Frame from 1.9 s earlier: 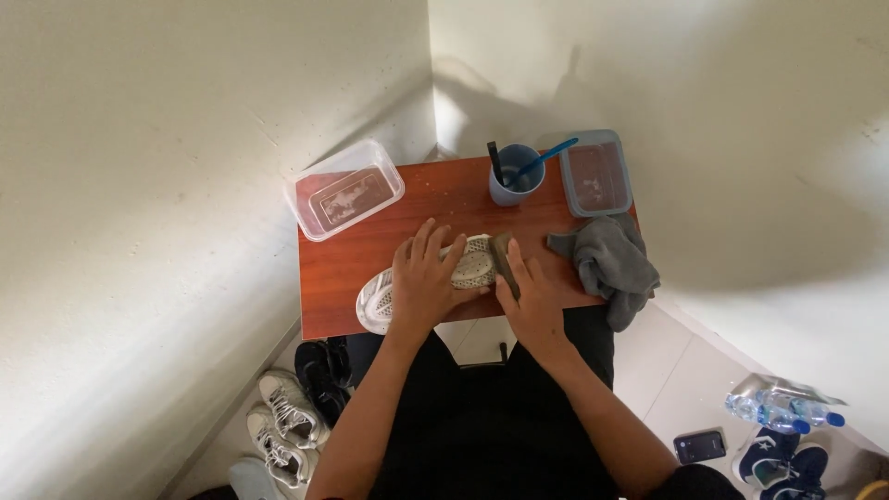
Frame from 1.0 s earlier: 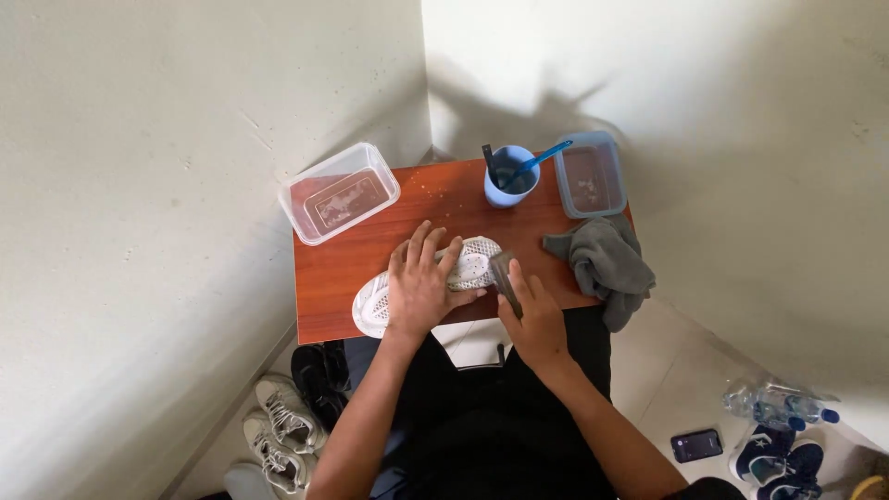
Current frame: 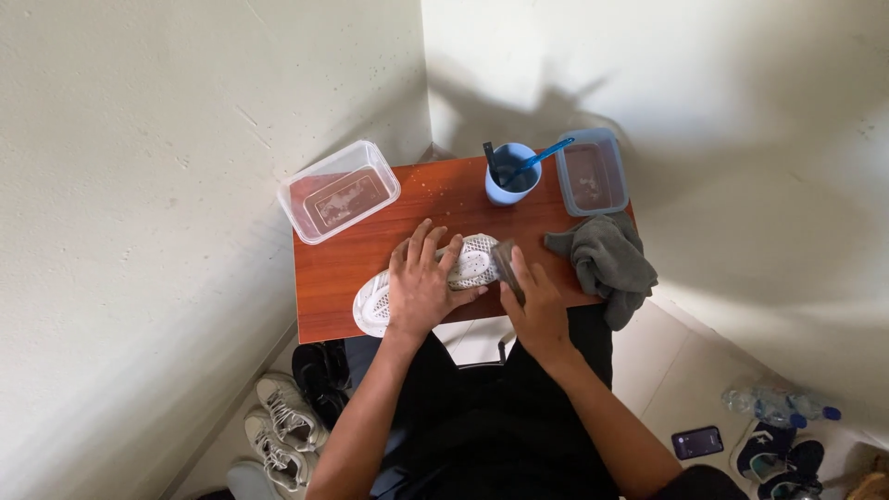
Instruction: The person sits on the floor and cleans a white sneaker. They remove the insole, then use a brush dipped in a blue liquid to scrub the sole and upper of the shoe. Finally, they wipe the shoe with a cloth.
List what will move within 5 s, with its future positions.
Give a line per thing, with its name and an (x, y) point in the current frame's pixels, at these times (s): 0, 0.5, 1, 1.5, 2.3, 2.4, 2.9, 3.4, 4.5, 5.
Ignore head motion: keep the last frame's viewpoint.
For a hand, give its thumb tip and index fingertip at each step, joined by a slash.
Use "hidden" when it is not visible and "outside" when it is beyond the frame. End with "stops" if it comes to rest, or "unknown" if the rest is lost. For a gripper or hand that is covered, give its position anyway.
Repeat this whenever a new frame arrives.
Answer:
brown wooden scrub brush: (508, 271) (506, 281) (498, 256) (498, 259) (515, 244) (510, 237) (492, 266) (510, 275) (494, 241) (508, 284)
right hand: (503, 284)/(514, 246) (501, 296)/(513, 259) (492, 273)/(505, 235) (493, 274)/(504, 237) (510, 256)/(523, 222) (509, 246)/(514, 214) (491, 286)/(489, 246) (506, 288)/(513, 252) (490, 257)/(501, 220) (503, 298)/(512, 261)

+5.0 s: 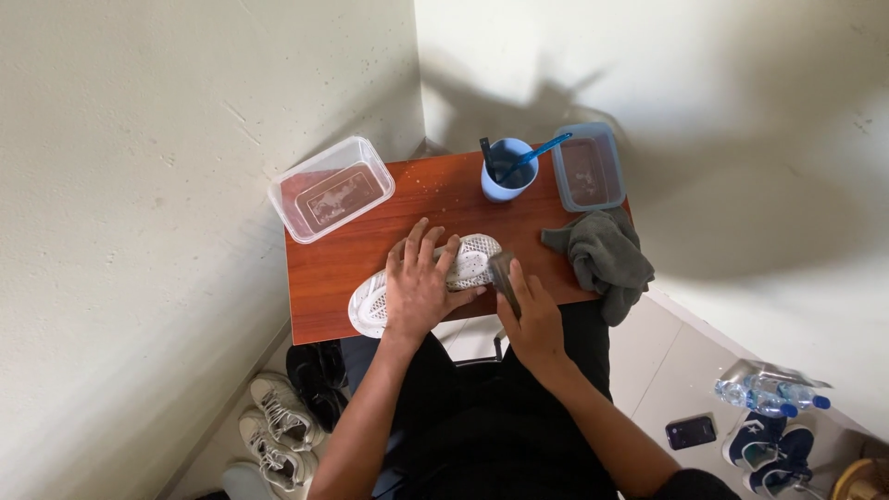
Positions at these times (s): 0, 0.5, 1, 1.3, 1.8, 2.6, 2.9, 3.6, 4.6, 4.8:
brown wooden scrub brush: (506, 282) (500, 259) (509, 257) (517, 263) (507, 249) (493, 243) (506, 287) (509, 281) (498, 245) (496, 241)
right hand: (500, 295)/(510, 258) (493, 276)/(504, 236) (505, 270)/(520, 232) (510, 277)/(532, 243) (501, 264)/(519, 226) (486, 262)/(501, 220) (501, 302)/(512, 263) (503, 298)/(518, 259) (497, 262)/(506, 224) (492, 260)/(503, 220)

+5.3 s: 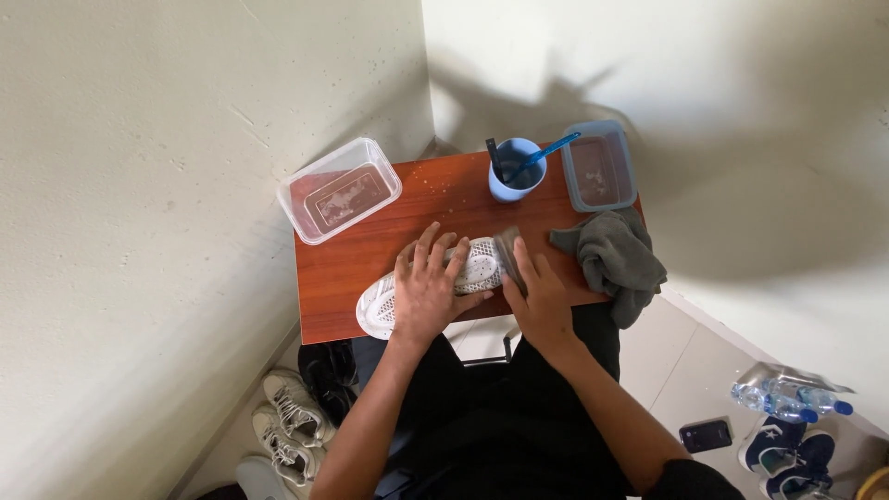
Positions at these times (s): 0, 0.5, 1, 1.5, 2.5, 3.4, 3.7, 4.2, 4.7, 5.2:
brown wooden scrub brush: (510, 258) (515, 291) (507, 247) (516, 276) (514, 265) (505, 246) (516, 272) (496, 242) (509, 289) (506, 256)
right hand: (504, 276)/(515, 237) (508, 309)/(519, 271) (500, 265)/(513, 226) (510, 293)/(521, 254) (508, 282)/(519, 242) (502, 263)/(512, 222) (511, 290)/(521, 250) (495, 258)/(501, 220) (509, 305)/(513, 267) (501, 276)/(511, 236)

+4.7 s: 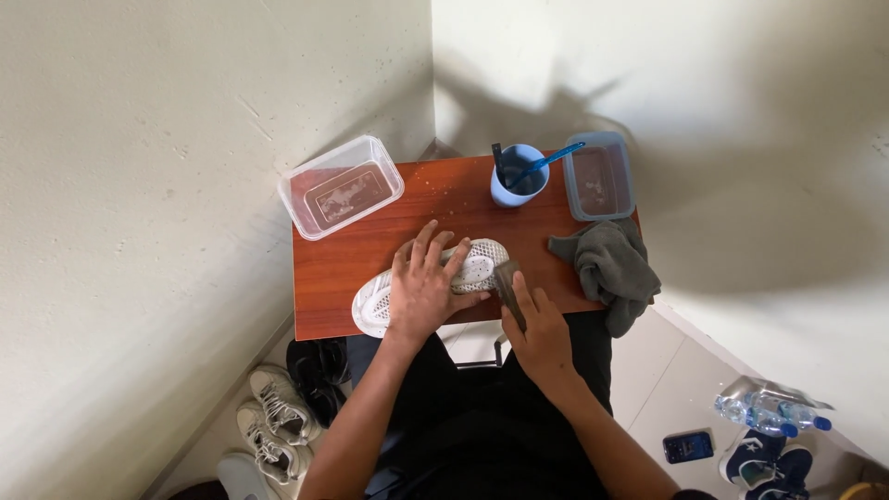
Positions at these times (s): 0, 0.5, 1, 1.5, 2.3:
brown wooden scrub brush: (508, 292) (506, 259) (508, 251) (517, 294) (521, 281)
right hand: (507, 308)/(513, 271) (501, 279)/(513, 239) (503, 268)/(517, 229) (514, 311)/(522, 274) (516, 298)/(536, 260)

